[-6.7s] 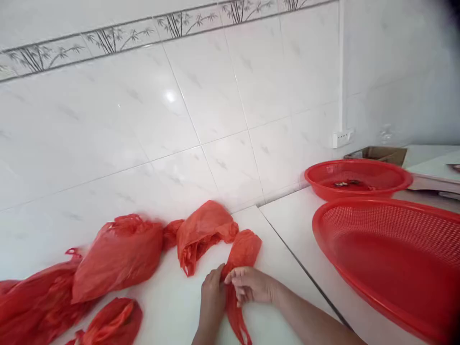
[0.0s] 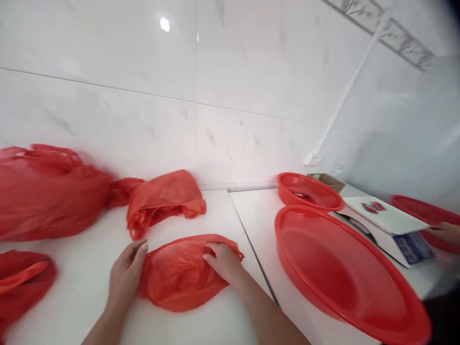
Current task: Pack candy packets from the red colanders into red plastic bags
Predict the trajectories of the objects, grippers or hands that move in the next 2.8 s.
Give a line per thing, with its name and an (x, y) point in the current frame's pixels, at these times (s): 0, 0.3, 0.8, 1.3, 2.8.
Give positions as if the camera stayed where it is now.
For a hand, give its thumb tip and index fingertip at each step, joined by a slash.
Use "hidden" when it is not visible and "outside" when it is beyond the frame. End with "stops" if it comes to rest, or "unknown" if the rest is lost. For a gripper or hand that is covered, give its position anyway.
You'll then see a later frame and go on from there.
red plastic bag: (187, 271) (189, 271) (190, 270) (197, 269) (206, 294)
left hand: (146, 245)/(146, 243) (144, 243)/(148, 249) (146, 244)/(151, 249) (145, 245)/(148, 253) (175, 273)/(173, 259)
right hand: (205, 255)/(202, 247) (206, 254)/(202, 246) (205, 254)/(203, 245) (205, 254)/(204, 246) (237, 256)/(233, 243)

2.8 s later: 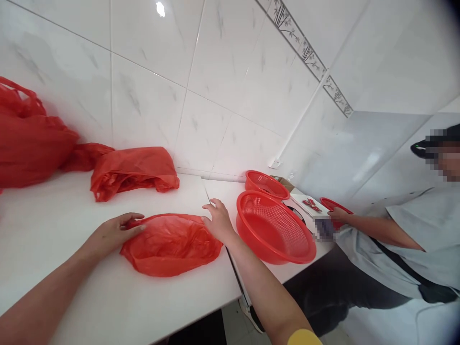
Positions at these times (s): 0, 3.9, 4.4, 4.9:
red plastic bag: (172, 244) (151, 232) (163, 222) (167, 213)
right hand: (204, 218)/(203, 208) (166, 232)/(171, 224) (165, 235)/(175, 211) (197, 197)/(194, 193)

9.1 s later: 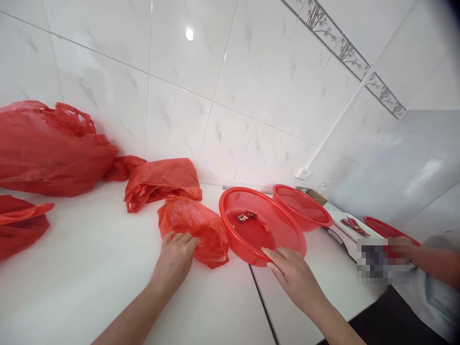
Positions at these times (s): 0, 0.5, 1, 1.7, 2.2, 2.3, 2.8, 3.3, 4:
red plastic bag: (194, 228) (178, 226) (178, 227) (176, 228) (176, 228) (176, 228) (177, 227) (185, 231) (173, 236)
red colander: (262, 226) (297, 259) (300, 263) stops
bunch of candy packets: (248, 218) (248, 218) (248, 218) (248, 218) (264, 243) (264, 242) hidden hidden (189, 230)
left hand: (184, 248)/(194, 253) (192, 249)/(199, 251) (204, 257)/(210, 255) (206, 258)/(212, 258) (204, 258)/(212, 258) (205, 258)/(212, 258) (204, 255)/(210, 253) (168, 223)/(161, 206) (149, 222)/(133, 211)
right hand: (272, 262)/(262, 250) (308, 292)/(294, 279) (299, 270)/(291, 252) (295, 277)/(293, 273) (263, 247)/(267, 238) (264, 248)/(261, 240) unknown

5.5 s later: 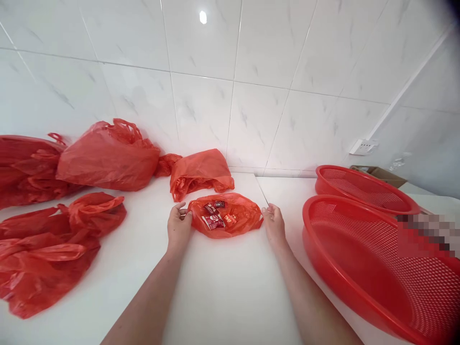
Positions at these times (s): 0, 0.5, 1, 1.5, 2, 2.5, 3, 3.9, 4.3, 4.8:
red plastic bag: (224, 215) (227, 219) (225, 208) (229, 213) (228, 213) (229, 213) (228, 214) (230, 212) (234, 212) (234, 214)
bunch of candy packets: (217, 216) (223, 219) (228, 208) (228, 211) (227, 211) (228, 211) (227, 212) (227, 211) hidden hidden
left hand: (192, 210)/(186, 203) (211, 209)/(206, 199) (192, 200)/(190, 197) (194, 209)/(195, 207) (194, 209)/(196, 208) (195, 210)/(197, 207) (196, 209)/(198, 207) (188, 210)/(184, 210) (178, 204)/(178, 203) (162, 200)/(165, 202)
right hand: (265, 209)/(269, 204) (246, 220)/(244, 213) (267, 208)/(264, 209) (258, 214)/(256, 215) (257, 215)/(255, 218) (257, 215)/(255, 219) (256, 216)/(255, 219) (264, 213)/(264, 211) (277, 209)/(283, 211) (299, 202)/(283, 191)

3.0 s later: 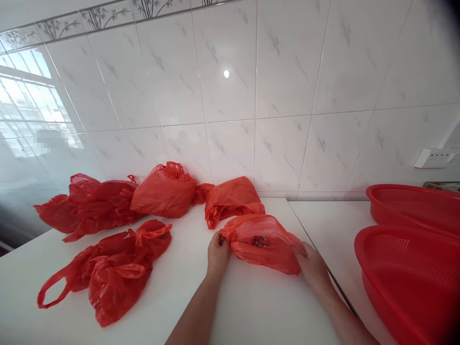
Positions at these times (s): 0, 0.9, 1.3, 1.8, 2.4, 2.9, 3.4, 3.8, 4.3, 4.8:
red plastic bag: (262, 243) (264, 242) (268, 243) (268, 245) (269, 236) (265, 248) (267, 250) (273, 258) (272, 268) (271, 274)
left hand: (229, 237)/(230, 235) (222, 237)/(219, 238) (214, 232)/(214, 231) (202, 229)/(204, 230) (225, 237)/(220, 221) (240, 241)/(241, 237) (233, 234)/(239, 233) (240, 242)/(248, 238) (243, 243)/(249, 240) (248, 247)/(245, 242)
right hand: (294, 248)/(293, 252) (303, 245)/(302, 243) (318, 241)/(326, 245) (344, 235)/(322, 221) (308, 236)/(312, 233) (288, 246)/(285, 237) (304, 243)/(297, 235) (311, 236)/(304, 232) (300, 243)/(294, 238) (312, 242)/(287, 243)

